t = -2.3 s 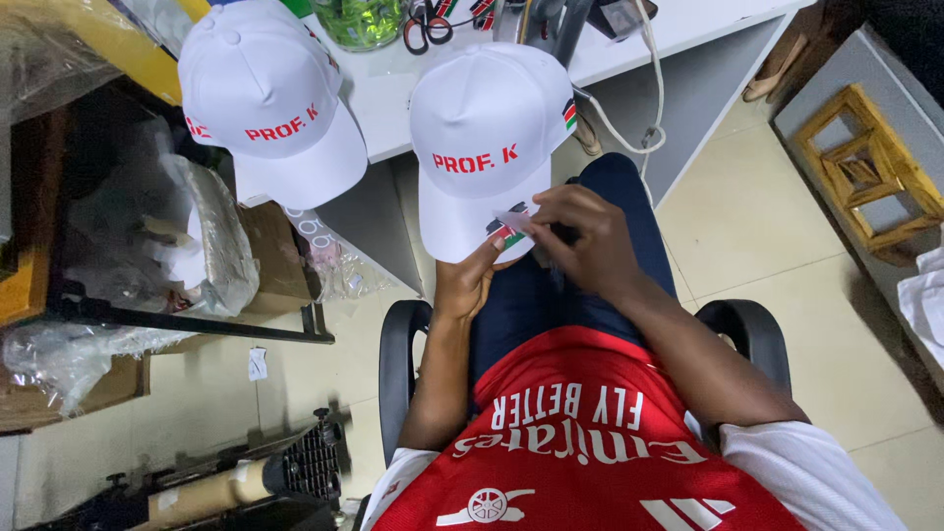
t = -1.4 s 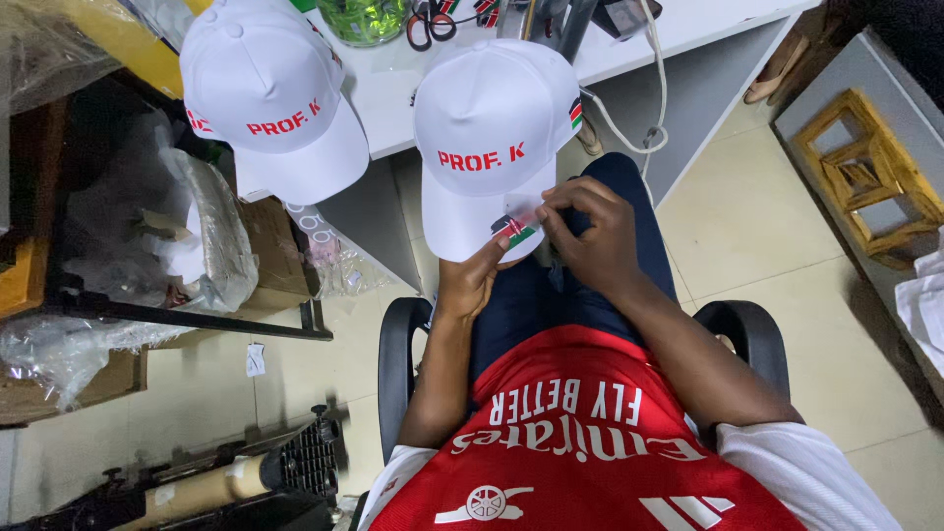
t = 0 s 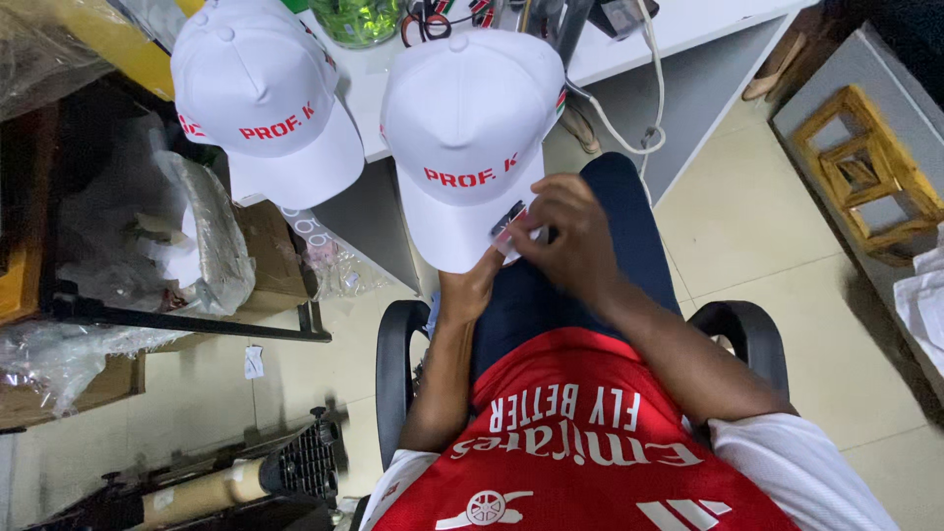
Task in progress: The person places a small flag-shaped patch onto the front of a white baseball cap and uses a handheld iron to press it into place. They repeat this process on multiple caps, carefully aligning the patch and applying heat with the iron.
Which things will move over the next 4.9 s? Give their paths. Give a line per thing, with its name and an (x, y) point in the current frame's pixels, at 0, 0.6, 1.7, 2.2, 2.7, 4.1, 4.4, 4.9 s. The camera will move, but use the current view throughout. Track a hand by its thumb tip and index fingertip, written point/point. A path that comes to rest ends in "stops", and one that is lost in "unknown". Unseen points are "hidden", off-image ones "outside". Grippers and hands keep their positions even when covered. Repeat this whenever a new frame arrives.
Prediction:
white baseball cap with red lettering: (469, 145) (458, 140) (402, 133) (394, 130) (390, 129) (393, 126) (386, 128) (395, 128)
grey and red clothes iron: (543, 22) (543, 22) (566, 207) (539, 242) (530, 239) (536, 239) (529, 246) (532, 249)
flag patch with clear transfer film: (509, 227) (491, 226) (462, 212) (462, 210) (459, 209) (462, 212) (459, 207) (466, 203)
left hand: (508, 242)/(488, 200) (479, 244)/(453, 190) (439, 233)/(423, 186) (433, 238)/(427, 193) (420, 234)/(421, 187) (413, 236)/(426, 190) (416, 236)/(425, 191) (420, 230)/(435, 187)
right hand: (502, 226)/(523, 228) (603, 79)/(638, 66) (570, 206)/(604, 179) (536, 242)/(561, 220) (529, 241)/(555, 224) (534, 244)/(564, 223) (525, 250)/(551, 235) (526, 255)/(551, 234)

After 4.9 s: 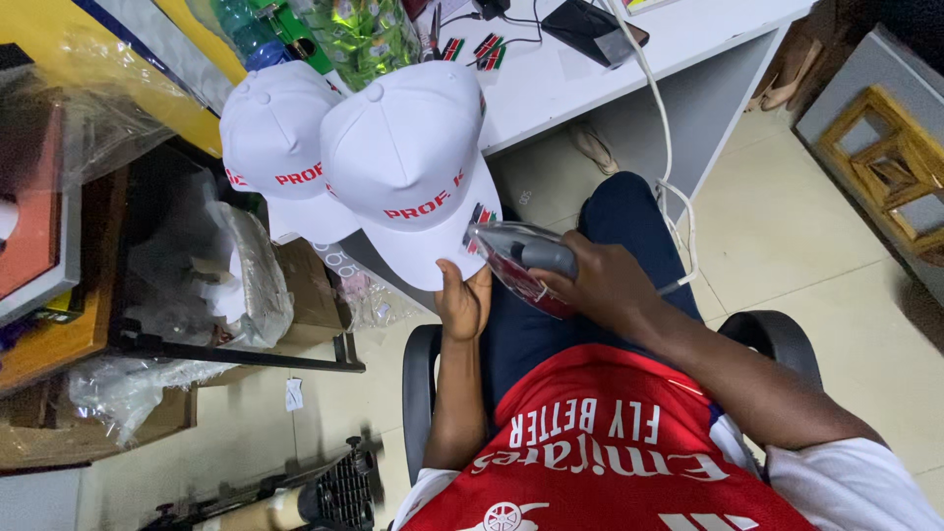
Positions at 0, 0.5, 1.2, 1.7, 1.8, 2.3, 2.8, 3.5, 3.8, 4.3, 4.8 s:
grey and red clothes iron: (533, 264) (538, 266) (540, 248) (536, 255) (532, 261) (534, 263) (547, 252) (536, 260) (533, 266) (543, 262) (551, 241)
left hand: (437, 256)/(450, 216) (429, 258)/(437, 215) (432, 261)/(440, 220) (433, 260)/(438, 220) (430, 260)/(436, 220) (437, 262)/(443, 225) (437, 262)/(440, 223) (434, 261)/(441, 224) (430, 261)/(442, 222) (430, 259)/(443, 217) (425, 267)/(419, 226)
right hand: (536, 273)/(560, 253) (541, 273)/(567, 257) (541, 252)/(570, 237) (538, 257)/(567, 248) (536, 265)/(562, 255) (537, 270)/(563, 255) (550, 260)/(574, 242) (537, 270)/(562, 255) (530, 278)/(554, 259) (538, 272)/(561, 253) (554, 238)/(585, 224)

